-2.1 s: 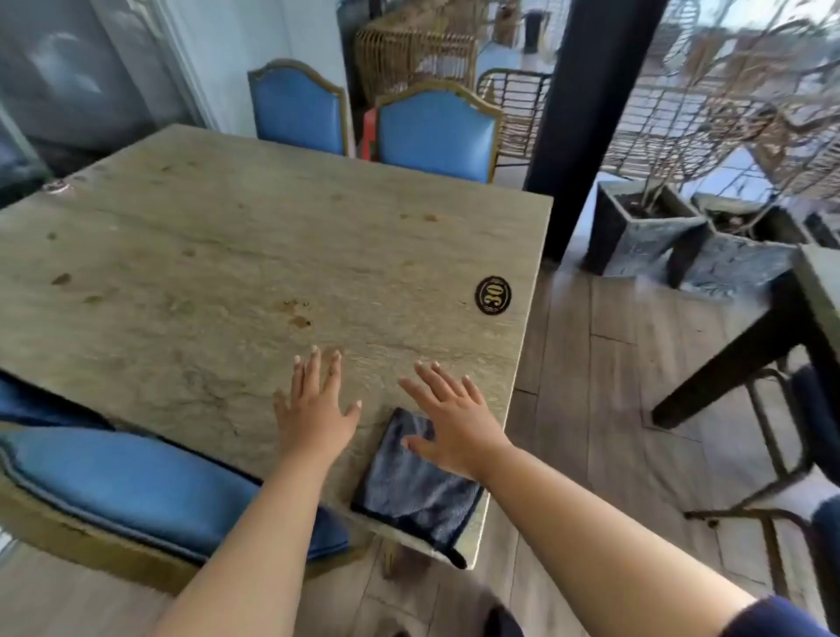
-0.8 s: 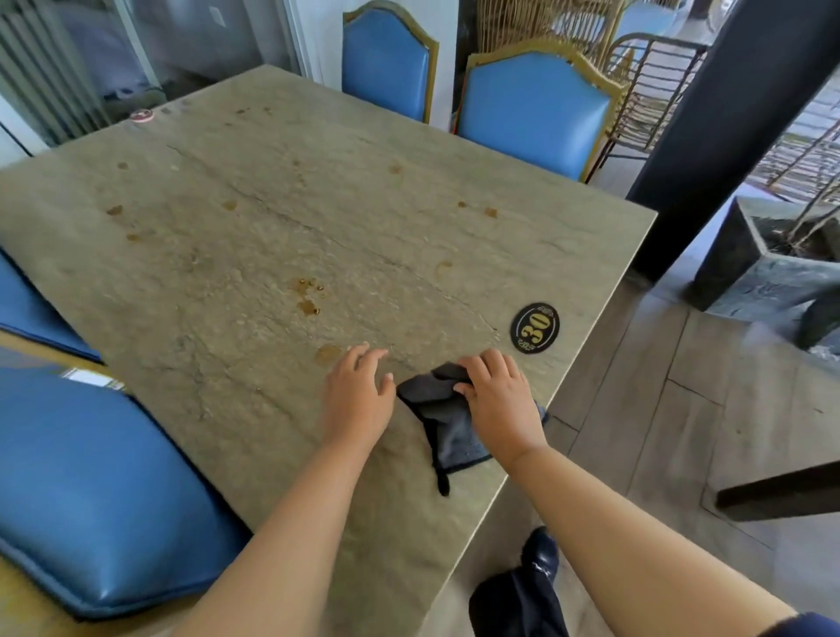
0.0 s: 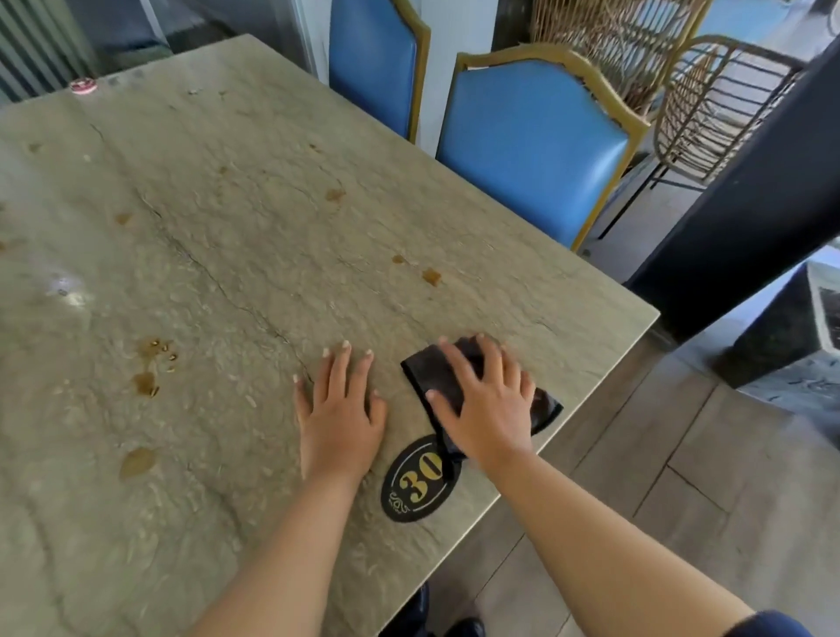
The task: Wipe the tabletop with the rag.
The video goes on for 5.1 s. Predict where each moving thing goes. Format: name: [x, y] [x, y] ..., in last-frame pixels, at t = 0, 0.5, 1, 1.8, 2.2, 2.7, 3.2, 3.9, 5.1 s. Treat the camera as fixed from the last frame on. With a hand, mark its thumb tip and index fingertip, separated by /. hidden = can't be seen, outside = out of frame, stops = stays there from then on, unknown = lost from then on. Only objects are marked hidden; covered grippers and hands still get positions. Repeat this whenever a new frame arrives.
dark gray rag: [475, 391] [434, 375] [448, 361] [492, 265] [511, 306] [551, 365] [580, 296] [475, 220] [511, 269]
left hand: [371, 392]/[363, 353] [374, 396]/[362, 359] [373, 385]/[363, 357] [408, 359]/[382, 329] [405, 359]/[380, 328] [411, 354]/[384, 327] [467, 317]/[438, 292] [467, 316]/[435, 290] [537, 266]/[487, 258]
right hand: [433, 390]/[447, 343] [398, 390]/[402, 348] [423, 384]/[403, 346] [465, 275]/[450, 251] [494, 330]/[462, 309] [527, 393]/[497, 366] [557, 328]/[527, 306] [443, 238]/[428, 218] [511, 244]/[482, 229]

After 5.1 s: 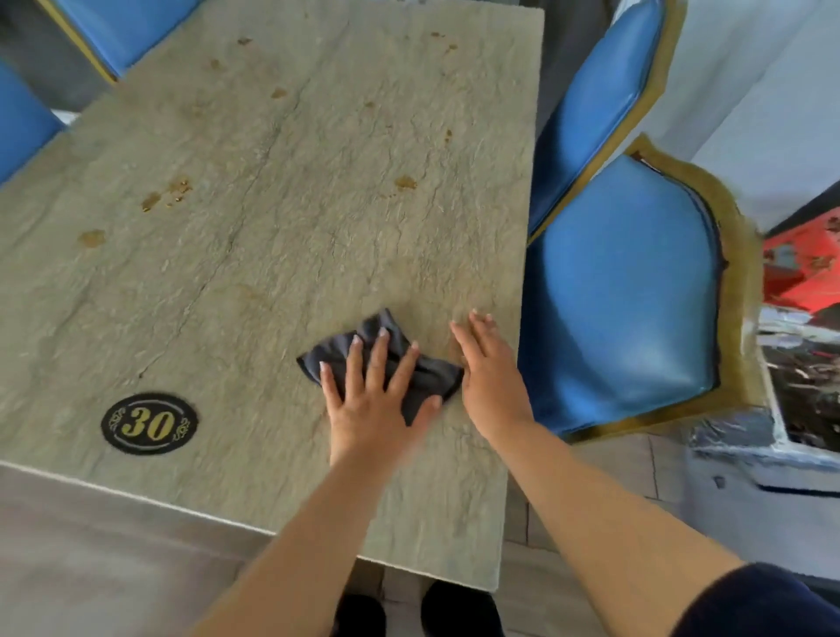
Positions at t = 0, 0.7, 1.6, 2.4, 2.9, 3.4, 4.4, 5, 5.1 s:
dark gray rag: [378, 369] [441, 531] [383, 378] [427, 311] [427, 273] [426, 259] [437, 224] [447, 182] [455, 190]
left hand: [438, 399]/[413, 344] [504, 584]/[485, 512] [441, 364]/[401, 337] [483, 318]/[453, 283] [473, 262]/[432, 241] [431, 250]/[395, 237] [412, 290]/[370, 283] [431, 229]/[398, 214] [425, 219]/[391, 207]
right hand: [473, 360]/[459, 319] [478, 403]/[458, 364] [460, 305]/[440, 271] [441, 253]/[420, 228] [439, 230]/[406, 224] [438, 217]/[409, 216] [458, 237]/[428, 238] [460, 200]/[419, 189] [474, 208]/[437, 206]

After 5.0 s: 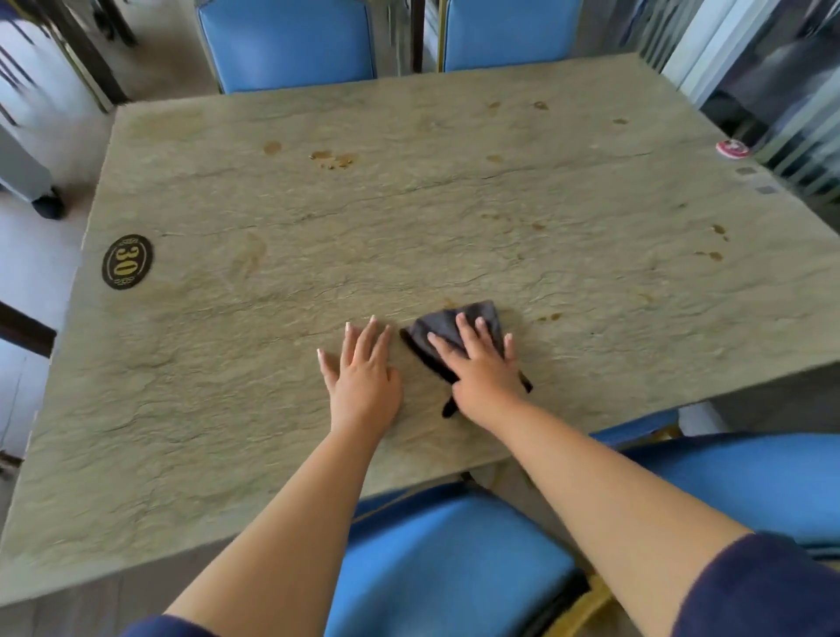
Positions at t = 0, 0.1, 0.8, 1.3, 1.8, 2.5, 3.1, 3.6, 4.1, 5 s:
dark gray rag: [465, 347] [457, 360] [494, 269] [554, 305] [559, 355] [586, 273] [595, 290] [660, 298] [672, 269] [718, 264]
left hand: [385, 360]/[386, 321] [396, 349]/[394, 311] [410, 340]/[386, 299] [406, 343]/[384, 302] [463, 340]/[444, 307] [532, 326]/[507, 291] [528, 329]/[507, 292] [594, 327]/[569, 294] [623, 320]/[599, 289] [757, 277]/[742, 242]
right hand: [459, 373]/[430, 324] [457, 394]/[417, 352] [487, 290]/[467, 262] [532, 317]/[527, 294] [542, 377]/[531, 339] [555, 290]/[555, 255] [576, 314]/[562, 279] [639, 326]/[624, 287] [657, 291]/[642, 257] [778, 272]/[760, 258]

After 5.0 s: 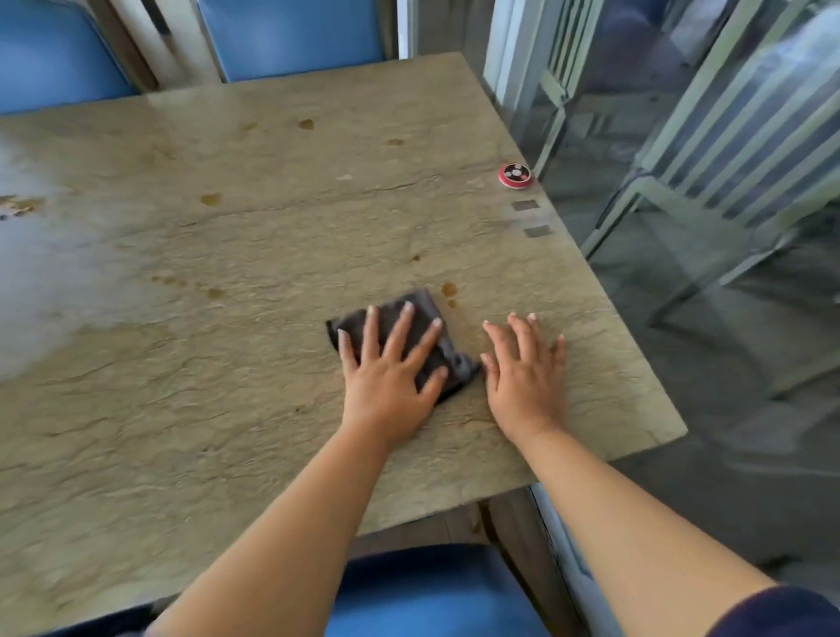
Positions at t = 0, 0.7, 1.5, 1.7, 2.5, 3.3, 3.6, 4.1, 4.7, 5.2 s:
dark gray rag: [399, 349] [454, 363] [562, 319] [595, 387] [484, 439] [398, 387] [406, 345] [404, 272] [364, 234] [340, 249]
left hand: [445, 367]/[438, 317] [469, 393]/[490, 357] [598, 348]/[604, 306] [626, 425]/[649, 386] [493, 428]/[506, 380] [302, 372]/[298, 335] [279, 358]/[293, 330] [287, 327]/[295, 287] [283, 322]/[272, 279] [207, 317]/[191, 281]
right hand: [490, 354]/[492, 329] [556, 352]/[550, 320] [661, 427]/[646, 368] [670, 437]/[684, 362] [526, 419]/[540, 369] [381, 395]/[359, 367] [371, 334]/[390, 305] [375, 261]/[399, 234] [345, 224]/[352, 189] [316, 235]/[330, 206]

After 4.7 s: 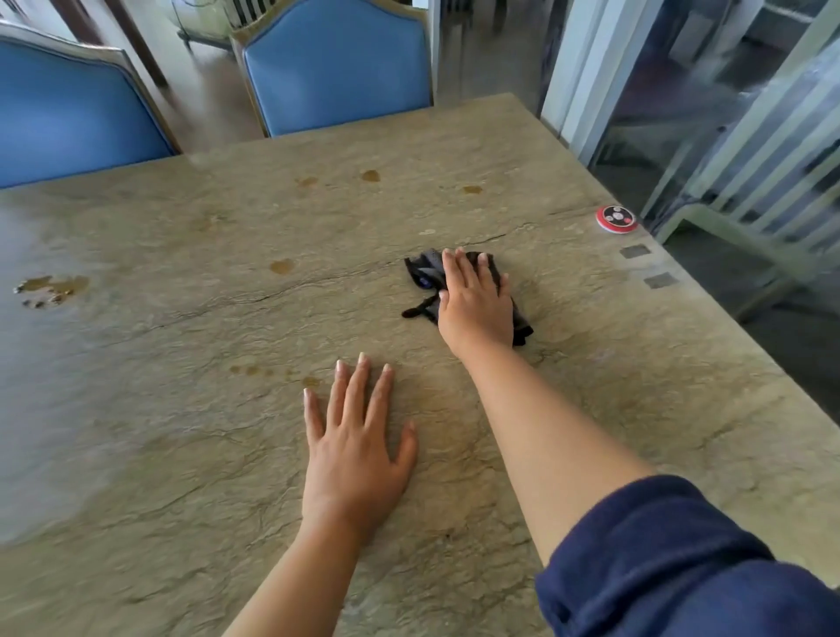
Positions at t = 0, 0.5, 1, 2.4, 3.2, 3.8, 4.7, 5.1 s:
dark gray rag: [469, 297] [444, 316] [367, 320] [58, 432] [70, 522] outside outside outside
left hand: [411, 419]/[385, 363] [314, 417]/[288, 373] [247, 438]/[205, 393] outside outside outside outside outside
right hand: [447, 287]/[452, 247] [418, 303]/[428, 267] [343, 313]/[339, 277] [23, 441]/outside [47, 521]/[29, 472] outside outside outside

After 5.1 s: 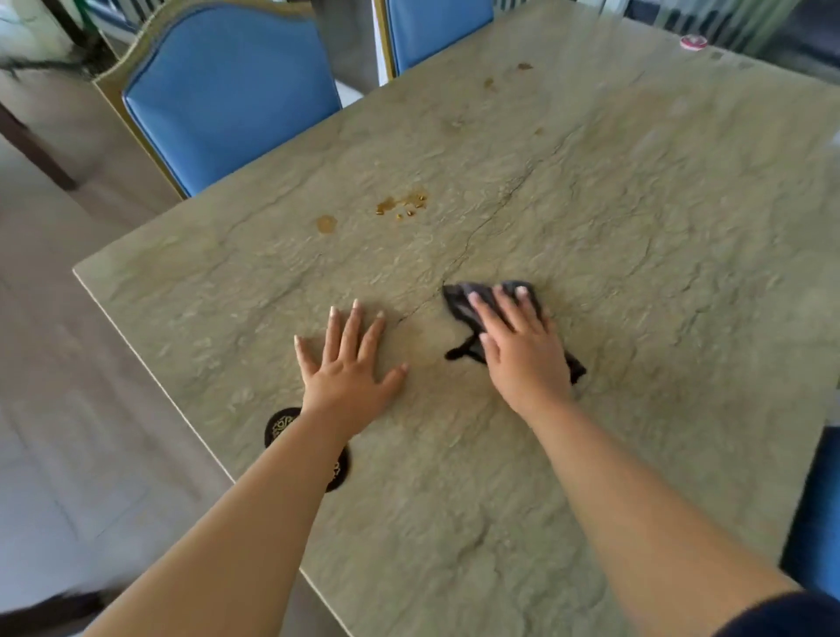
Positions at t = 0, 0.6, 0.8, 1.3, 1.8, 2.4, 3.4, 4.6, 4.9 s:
dark gray rag: [509, 331] [423, 315] [427, 312] [419, 387] [317, 325] [257, 373] [173, 256] [230, 214] [221, 250]
left hand: [406, 360]/[379, 310] [382, 336]/[362, 295] [475, 322]/[448, 272] [447, 416]/[451, 367] [338, 345]/[354, 303] [268, 409]/[298, 356] [189, 277]/[211, 240] [232, 237]/[266, 212] [206, 266]/[243, 264]
right hand: [487, 333]/[479, 295] [472, 337]/[471, 305] [493, 361]/[494, 322] [483, 360]/[494, 316] [383, 365]/[404, 328] [354, 364]/[388, 337] [240, 307]/[285, 287] [282, 271]/[314, 256] [285, 284]/[316, 252]

